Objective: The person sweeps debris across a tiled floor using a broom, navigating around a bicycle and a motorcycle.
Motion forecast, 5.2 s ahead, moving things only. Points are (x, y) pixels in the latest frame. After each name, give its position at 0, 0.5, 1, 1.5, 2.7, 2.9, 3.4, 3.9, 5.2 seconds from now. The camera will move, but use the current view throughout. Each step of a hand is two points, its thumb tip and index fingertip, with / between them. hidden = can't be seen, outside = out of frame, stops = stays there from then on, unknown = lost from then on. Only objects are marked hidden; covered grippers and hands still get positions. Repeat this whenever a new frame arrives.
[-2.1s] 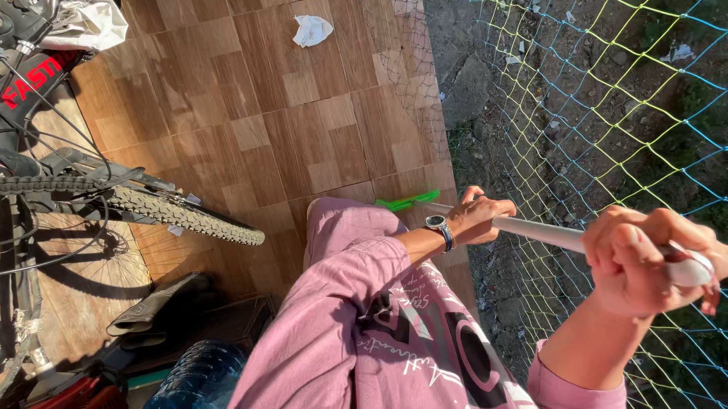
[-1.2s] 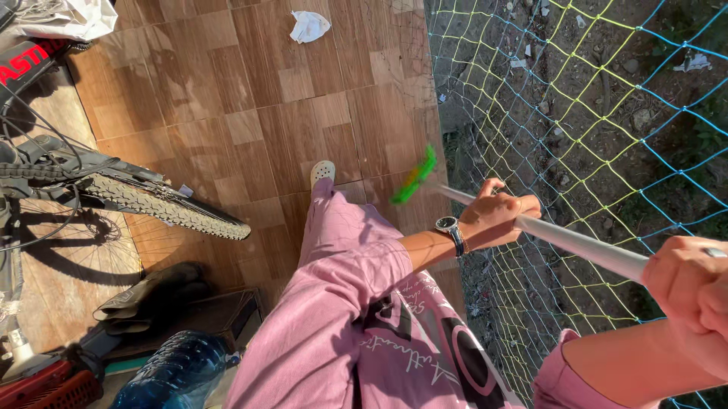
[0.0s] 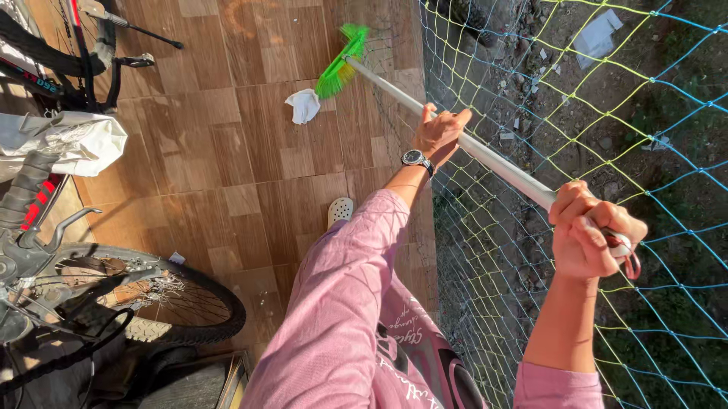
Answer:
green broom with white handle: (466, 143) (475, 209) (432, 128) (400, 149) (361, 161) (367, 150) (370, 85) (347, 156) (141, 205)
left hand: (461, 127)/(465, 124) (476, 196)/(488, 187) (442, 104)/(442, 107) (401, 145)/(407, 143) (369, 146)/(367, 143) (374, 134)/(369, 125) (381, 51)/(377, 47) (352, 143)/(346, 137) (173, 179)/(171, 178)
right hand: (582, 229)/(600, 238) (564, 240)/(596, 265) (514, 230)/(535, 231) (564, 28)/(563, 46) (407, 70)/(391, 63) (397, 113)/(426, 102) (479, 115)/(497, 95) (384, 100)/(393, 98) (119, 210)/(135, 200)

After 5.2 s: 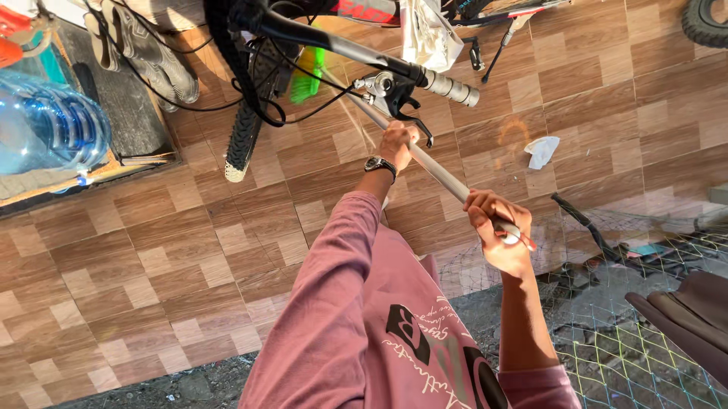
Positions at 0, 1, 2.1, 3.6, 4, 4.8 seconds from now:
green broom with white handle: (417, 153) (445, 174) (521, 192) (458, 210) (547, 236) (562, 263)
left hand: (414, 143)/(416, 142) (435, 172)/(437, 171) (510, 190)/(508, 190) (445, 210)/(441, 206) (519, 236)/(522, 234) (523, 255)/(528, 256)
right hand: (473, 213)/(484, 226) (507, 237)/(506, 249) (579, 271)/(573, 285) (588, 273)/(564, 279) (646, 302)/(644, 326) (698, 338)/(678, 367)

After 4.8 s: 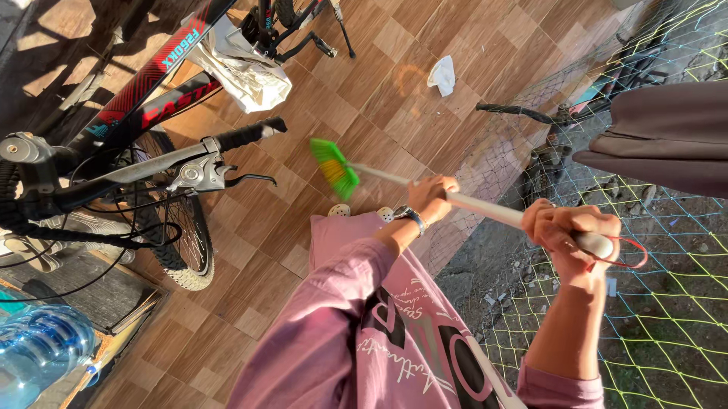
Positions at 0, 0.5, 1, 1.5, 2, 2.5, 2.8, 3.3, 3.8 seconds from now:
green broom with white handle: (456, 199) (535, 204) (521, 190) (517, 181) (432, 109) (548, 13) (483, 9) (566, 25) (543, 24)
left hand: (446, 200)/(450, 198) (521, 197)/(521, 198) (507, 189)/(516, 175) (496, 184)/(502, 178) (420, 116)/(425, 110) (526, 58)/(530, 52) (474, 43)/(475, 40) (541, 57)/(545, 60) (516, 69)/(524, 70)
right hand: (548, 218)/(557, 248) (682, 306)/(709, 321) (606, 227)/(629, 247) (701, 241)/(697, 258) (519, 124)/(518, 138) outside/(697, 9) outside/(591, 3) outside outside/(681, 1)

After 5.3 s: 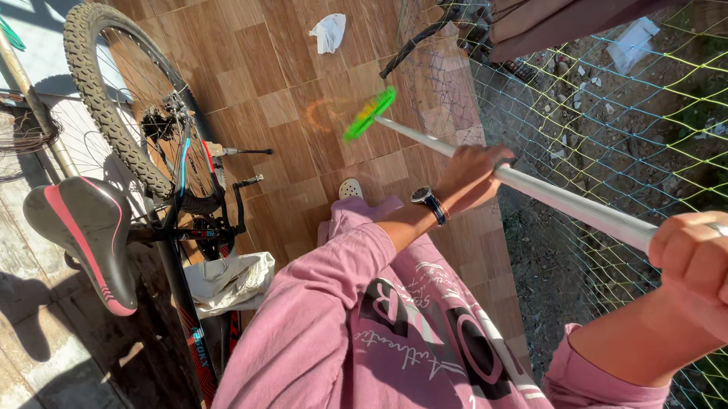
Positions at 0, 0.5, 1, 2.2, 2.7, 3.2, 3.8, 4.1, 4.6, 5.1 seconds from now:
green broom with white handle: (508, 176) (476, 190) (456, 120) (419, 108) (356, 130) outside outside outside outside outside
left hand: (499, 172)/(505, 161) (482, 193)/(488, 189) (449, 121)/(457, 113) (426, 103)/(429, 98) (370, 129)/(374, 122) outside (387, 20)/(381, 13) outside outside outside
right hand: (676, 279)/(699, 281) (500, 192)/(530, 190) (559, 166)/(579, 172) (488, 174)/(520, 192) (431, 28)/(459, 43) outside outside outside outside outside

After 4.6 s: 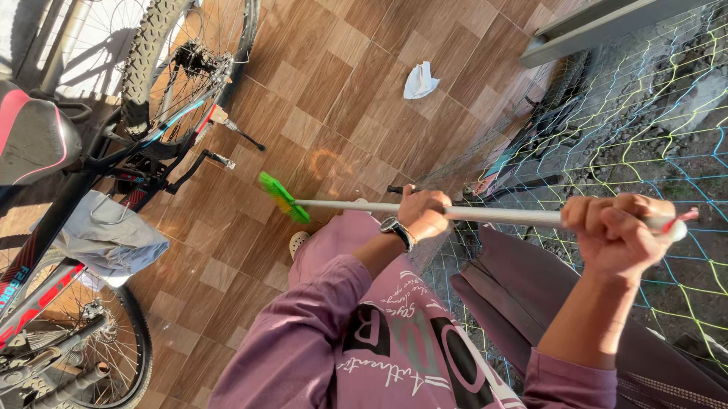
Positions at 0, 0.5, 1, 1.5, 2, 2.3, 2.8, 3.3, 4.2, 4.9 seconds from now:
green broom with white handle: (456, 212) (499, 168) (395, 147) (459, 94) (404, 33) outside outside (480, 34) (521, 33) outside
left hand: (451, 216)/(452, 215) (503, 156)/(501, 158) (391, 139)/(393, 141) (464, 100)/(461, 98) (413, 65)/(418, 65) (421, 21)/(440, 4) (375, 4)/outside (458, 58)/(460, 63) (496, 67)/(499, 72) outside
right hand: (622, 225)/(632, 246) (559, 229)/(590, 246) (502, 157)/(509, 173) (598, 115)/(603, 156) outside/(490, 13) outside outside (704, 17)/(679, 74) outside outside

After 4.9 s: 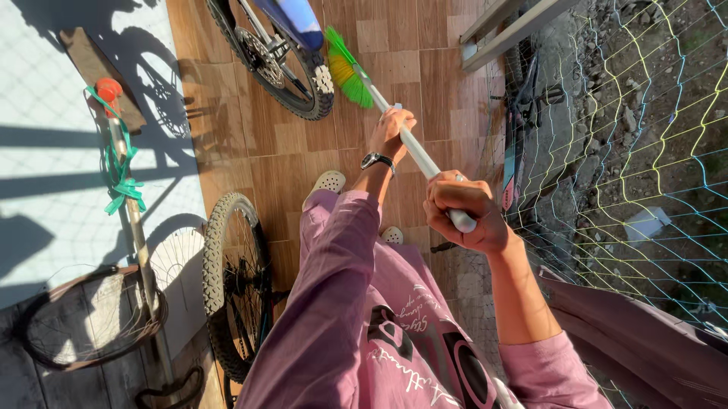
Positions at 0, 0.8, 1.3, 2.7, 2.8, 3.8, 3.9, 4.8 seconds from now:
green broom with white handle: (409, 141) (430, 263) (431, 219) (437, 327) (429, 315) (478, 273) (478, 254) (569, 118)
crumpled white paper: (391, 121) (391, 121) (447, 39) (409, 23) stops
left hand: (414, 120)/(413, 119) (411, 277)/(427, 279) (411, 210)/(425, 214) (402, 328)/(417, 330) (396, 317)/(409, 318) (450, 284)/(464, 283) (454, 268)/(469, 269) (540, 127)/(545, 125)
right hand: (438, 206)/(462, 213) (453, 280)/(457, 299) (474, 332)/(455, 330) (491, 402)/outside (474, 349)/(459, 378) (557, 308)/(541, 328) (542, 255)/(536, 280) (711, 175)/(682, 194)

